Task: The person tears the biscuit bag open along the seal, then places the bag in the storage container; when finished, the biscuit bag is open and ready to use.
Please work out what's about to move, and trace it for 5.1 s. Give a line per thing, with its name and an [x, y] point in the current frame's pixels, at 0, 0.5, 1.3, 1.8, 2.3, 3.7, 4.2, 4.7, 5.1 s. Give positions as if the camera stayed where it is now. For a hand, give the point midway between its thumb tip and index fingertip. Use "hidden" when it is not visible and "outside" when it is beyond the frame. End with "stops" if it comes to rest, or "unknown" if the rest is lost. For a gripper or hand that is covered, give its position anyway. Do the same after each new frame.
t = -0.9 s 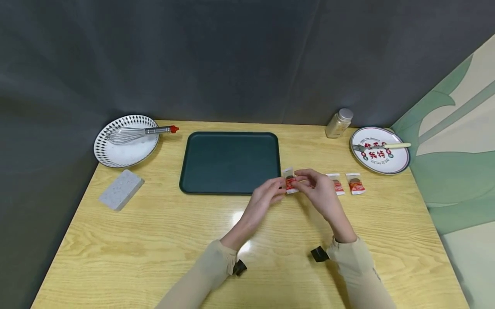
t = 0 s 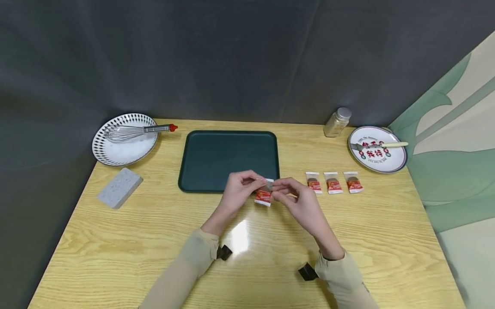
red and clear biscuit packet: [264, 193] [261, 198] [263, 197] [264, 198] [261, 192] [253, 182] [261, 187] [261, 179] [262, 182]
left hand: [273, 182] [273, 185] [274, 184] [274, 184] [270, 179] [263, 170] [263, 173] [260, 174] [261, 178]
right hand: [277, 190] [275, 186] [277, 186] [274, 186] [270, 186] [263, 199] [274, 170] [275, 175] [274, 178]

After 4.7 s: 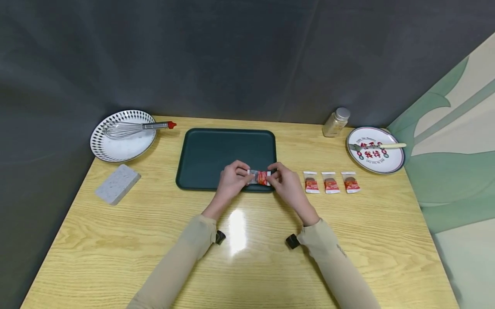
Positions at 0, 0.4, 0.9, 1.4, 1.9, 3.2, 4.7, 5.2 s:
red and clear biscuit packet: [311, 182] [311, 182] [311, 182] [311, 182] [311, 181] [272, 181] [260, 184] [264, 187]
left hand: [258, 173] [259, 177] [262, 168] [310, 181] [309, 177] [280, 170] [277, 174] [278, 176]
right hand: [273, 174] [272, 177] [301, 167] [329, 177] [319, 175] [282, 181] [277, 175] [277, 177]

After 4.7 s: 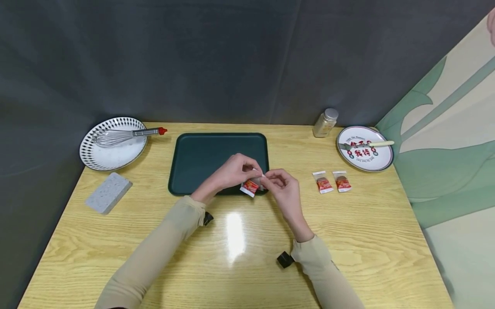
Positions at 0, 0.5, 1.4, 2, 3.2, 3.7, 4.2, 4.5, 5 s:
red and clear biscuit packet: [251, 186] [254, 190] [260, 177] [252, 174] [250, 162] stops
left hand: [268, 176] [269, 178] [272, 171] [266, 163] [249, 162] [246, 162] [268, 161] [291, 171] [321, 185]
right hand: [268, 177] [269, 179] [270, 179] [258, 185] [267, 159] [267, 158] [306, 157] [331, 166] [336, 173]

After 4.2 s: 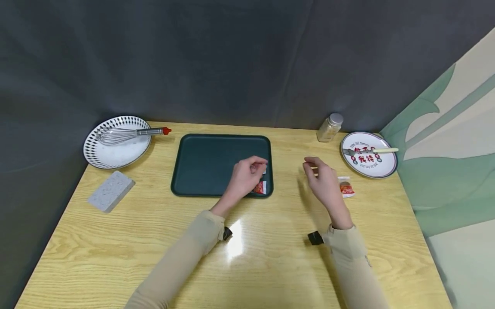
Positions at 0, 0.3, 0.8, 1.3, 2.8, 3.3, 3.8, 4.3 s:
red and clear biscuit packet: [325, 187] [325, 187] [325, 187] [323, 186] [266, 188] [263, 190] stops
left hand: [272, 164] [294, 175] [324, 190] [334, 192] [277, 178] stops
right hand: [311, 161] [335, 170] [339, 178] [335, 179] [284, 183] [281, 183] [279, 182] [277, 180]

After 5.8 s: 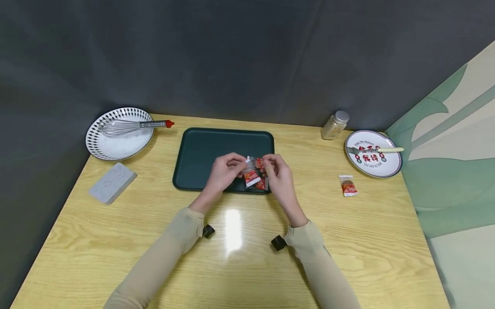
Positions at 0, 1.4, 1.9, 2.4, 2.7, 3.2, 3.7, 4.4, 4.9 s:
red and clear biscuit packet: [250, 173] [229, 178] stops
red and clear biscuit packet: [348, 185] [348, 185] [348, 185] [348, 185] [348, 185] [347, 186] [326, 177] [280, 179] [269, 179]
left hand: [252, 162] [232, 162] [295, 174] [330, 180] [348, 187] [352, 186] [327, 176] [292, 168] [286, 168]
right hand: [266, 162] [283, 165] [352, 166] [368, 178] [366, 181] [361, 180] [337, 175] [296, 174] [289, 175]

